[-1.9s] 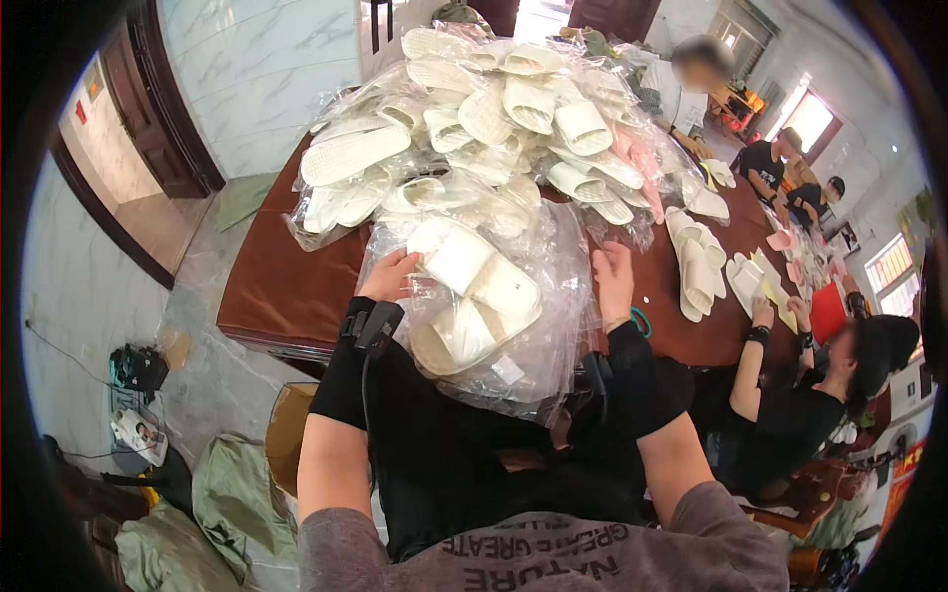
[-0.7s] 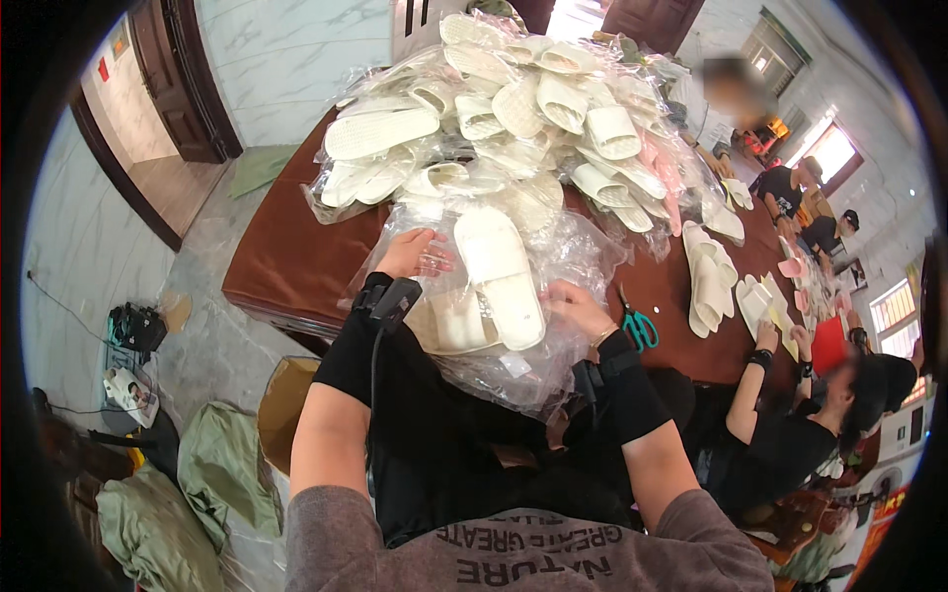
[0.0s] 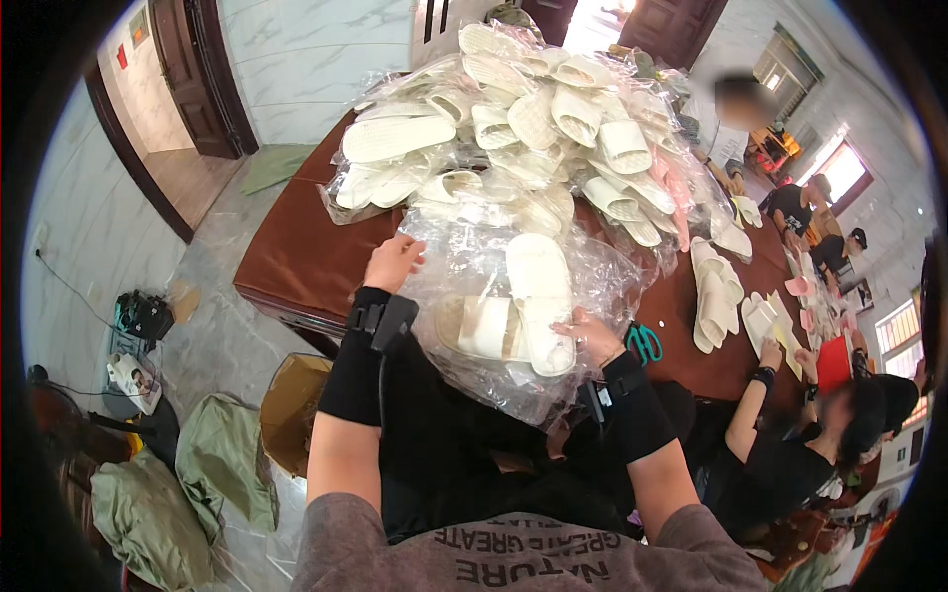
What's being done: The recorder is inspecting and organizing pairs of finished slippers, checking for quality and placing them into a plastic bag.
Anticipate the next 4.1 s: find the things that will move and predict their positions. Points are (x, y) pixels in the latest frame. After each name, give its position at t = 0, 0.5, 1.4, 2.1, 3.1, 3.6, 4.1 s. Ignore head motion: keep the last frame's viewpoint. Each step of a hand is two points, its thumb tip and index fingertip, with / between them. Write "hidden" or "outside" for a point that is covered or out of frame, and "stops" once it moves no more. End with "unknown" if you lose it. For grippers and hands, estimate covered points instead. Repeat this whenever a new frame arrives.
pair of white slippers: (518, 311) (471, 313) (665, 311) (672, 247) (703, 262) stops
pair of white slippers: (462, 195) (462, 195) (462, 195) (462, 195) (446, 188) (408, 187) (522, 242)
clear plastic bag: (515, 311) (491, 311) (500, 319) stops
clear plastic bag: (462, 195) (462, 195) (462, 195) (462, 195) (434, 190) (385, 191) (472, 240)
left hand: (420, 248)/(417, 252) (380, 289)/(385, 284) (418, 296)/(418, 268) (406, 297)/(407, 270) (479, 219)/(484, 190) (357, 128)/(363, 126) (418, 213)/(436, 200)
right hand: (550, 328)/(547, 316) (509, 328)/(503, 316) (701, 333)/(706, 330) (704, 283)/(698, 275) (530, 341)/(529, 306) (529, 339)/(528, 304) (529, 333)/(531, 299)

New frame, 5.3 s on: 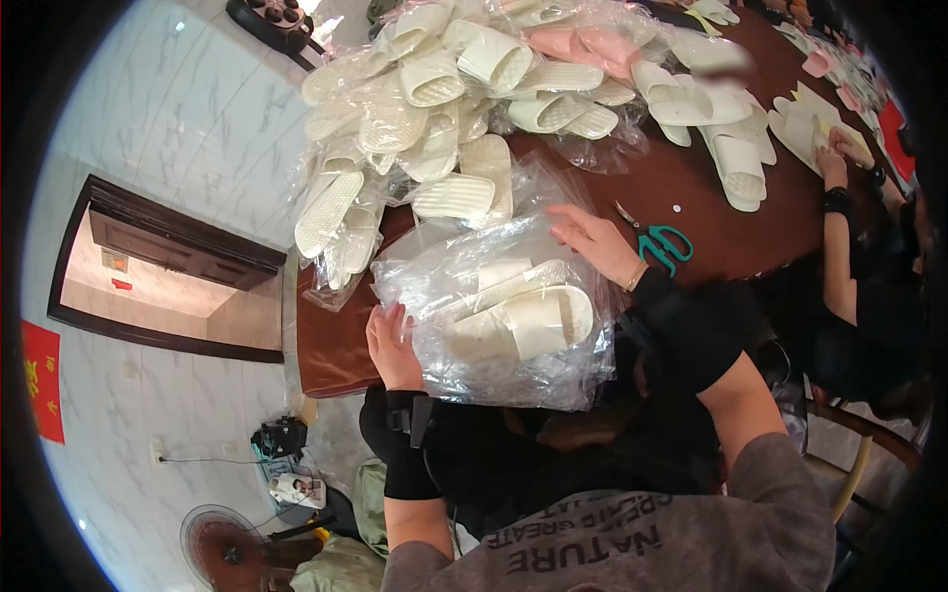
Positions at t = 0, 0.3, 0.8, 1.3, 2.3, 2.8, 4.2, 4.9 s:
pair of white slippers: (515, 311) (515, 311) (525, 272) (524, 268) (530, 280) (516, 285) stops
clear plastic bag: (486, 300) (488, 302) (491, 274) (500, 279) (493, 278) (493, 279) (487, 292) (490, 291)
left hand: (374, 321)/(381, 306) (385, 319)/(384, 307) (410, 298)/(390, 290) (405, 285)/(389, 281) (406, 380)/(392, 374) (441, 334)/(441, 321) (378, 302)/(382, 293) (440, 348)/(447, 326)
right hand: (559, 231)/(554, 219) (591, 227)/(607, 214) (571, 204)/(580, 194) (582, 240)/(589, 228) (600, 245)/(590, 246) (576, 227)/(578, 229) (586, 229)/(585, 229) (583, 230)/(582, 228)

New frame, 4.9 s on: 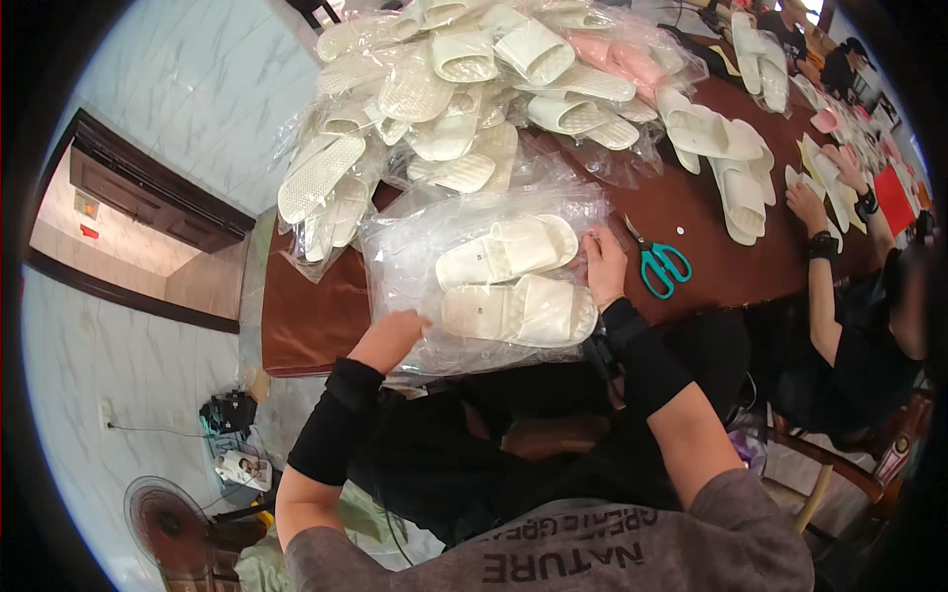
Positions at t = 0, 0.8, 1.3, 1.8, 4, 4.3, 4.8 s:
pair of white slippers: (514, 281) (513, 282) (393, 320) (352, 324) (516, 280) stops
teal-handled scissors: (658, 260) (658, 260) (658, 260) (658, 260) (627, 256) (641, 271) (606, 335)
left hand: (422, 337)/(431, 315) (456, 271)/(445, 268) (336, 306)/(327, 309) (305, 297)/(305, 289) (558, 287)/(557, 287) (546, 280)/(546, 280) (558, 276)/(554, 275)
right hand: (586, 237)/(584, 234) (582, 239)/(586, 236) (591, 232)/(590, 231) (588, 235)/(587, 235) (629, 278)/(642, 258) (637, 285)/(649, 258) (606, 360)/(618, 310)

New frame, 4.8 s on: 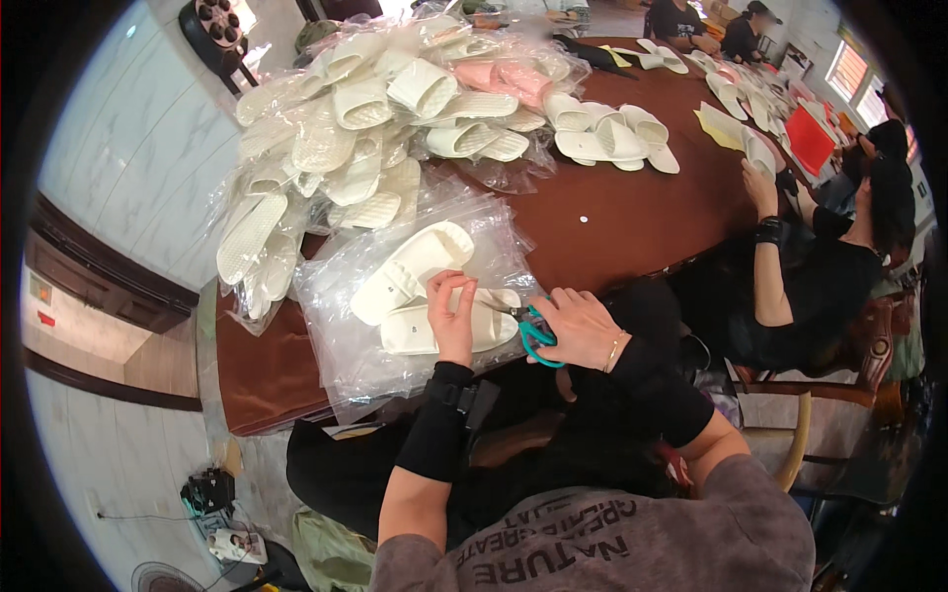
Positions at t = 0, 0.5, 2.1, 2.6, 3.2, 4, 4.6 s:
pair of white slippers: (430, 296) (423, 301) (426, 300) (446, 292) (391, 329) (483, 293) (567, 180)
teal-handled scissors: (530, 329) (565, 266) hidden hidden (572, 266) stops
left hand: (473, 285)/(470, 285) (365, 323)/(372, 320) (409, 326)/(377, 314) (413, 333)/(394, 327) (412, 343)/(395, 327) (409, 339)/(390, 328) (404, 341)/(386, 330)
right hand: (537, 352)/(536, 303) (569, 274)/(569, 248) (487, 316)/(465, 308) (478, 296)/(457, 283) (383, 297)/(391, 306) (454, 271)/(474, 269) (534, 182)/(545, 171)

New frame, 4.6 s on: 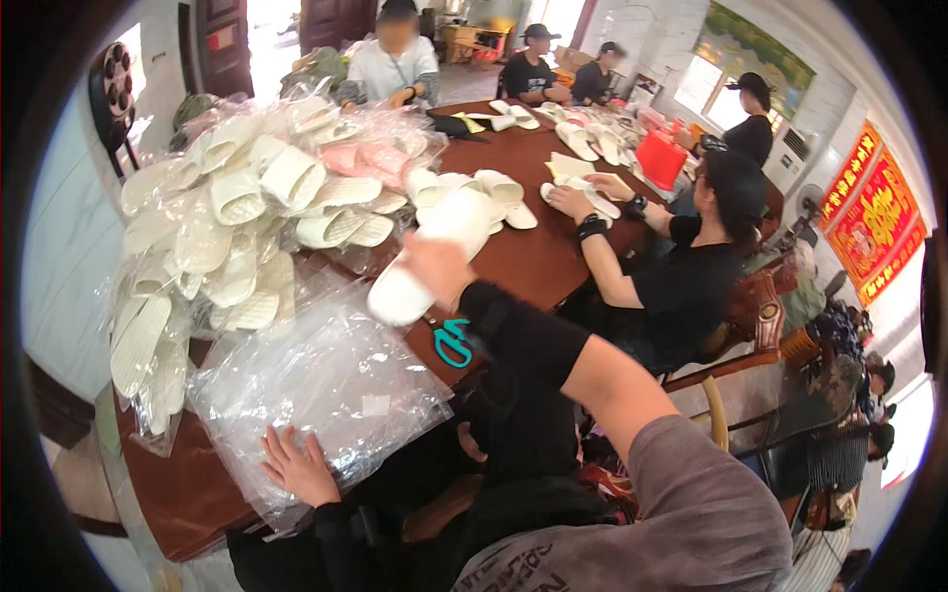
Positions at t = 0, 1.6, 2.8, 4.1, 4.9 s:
pair of white slippers: (432, 255) (476, 236) stops
pair of white slippers: (255, 300) (255, 300) (291, 285) (335, 404) (333, 401)
clear plastic bag: (255, 300) (252, 315) (314, 307) (336, 384) (326, 391)
left hand: (307, 439)/(288, 431) (236, 338)/(242, 343) (172, 313)/(189, 293) (278, 418)/(260, 403) (279, 417)/(261, 403)
right hand: (404, 263)/(412, 251) (367, 380)/(356, 346) (362, 376)/(354, 344) (386, 357)/(374, 335) (375, 359)/(365, 342)

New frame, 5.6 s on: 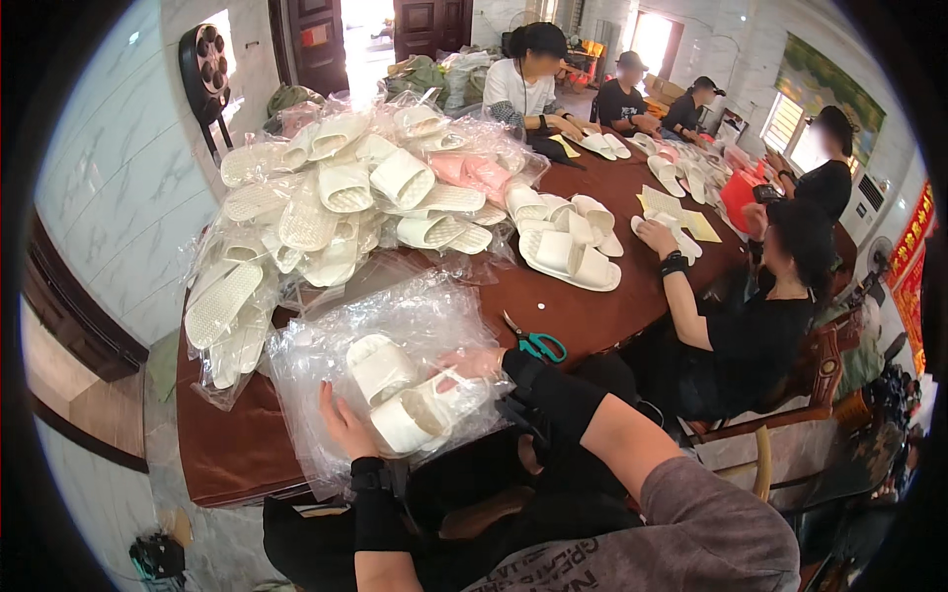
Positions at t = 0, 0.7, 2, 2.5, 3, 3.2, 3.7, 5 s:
pair of white slippers: (407, 394) (407, 400) (419, 405) (403, 381) (416, 382) (452, 362) (543, 298) (534, 305)
clear plastic bag: (403, 380) (400, 389) (407, 399) (403, 394) (402, 391) (393, 393) (391, 384) (377, 400)
left hand: (341, 400)/(329, 384) (340, 400)/(331, 385) (339, 403)/(326, 385) (331, 389)/(327, 377) (314, 400)/(322, 397) (308, 406)/(312, 404) (310, 409)/(312, 410) (262, 420)/(276, 416)
right hand: (439, 396)/(430, 379) (442, 416)/(417, 396) (466, 408)/(435, 392) (450, 400)/(421, 378) (459, 396)/(426, 370) (489, 373)/(463, 350) (558, 313)/(550, 295) (499, 373)/(501, 370)

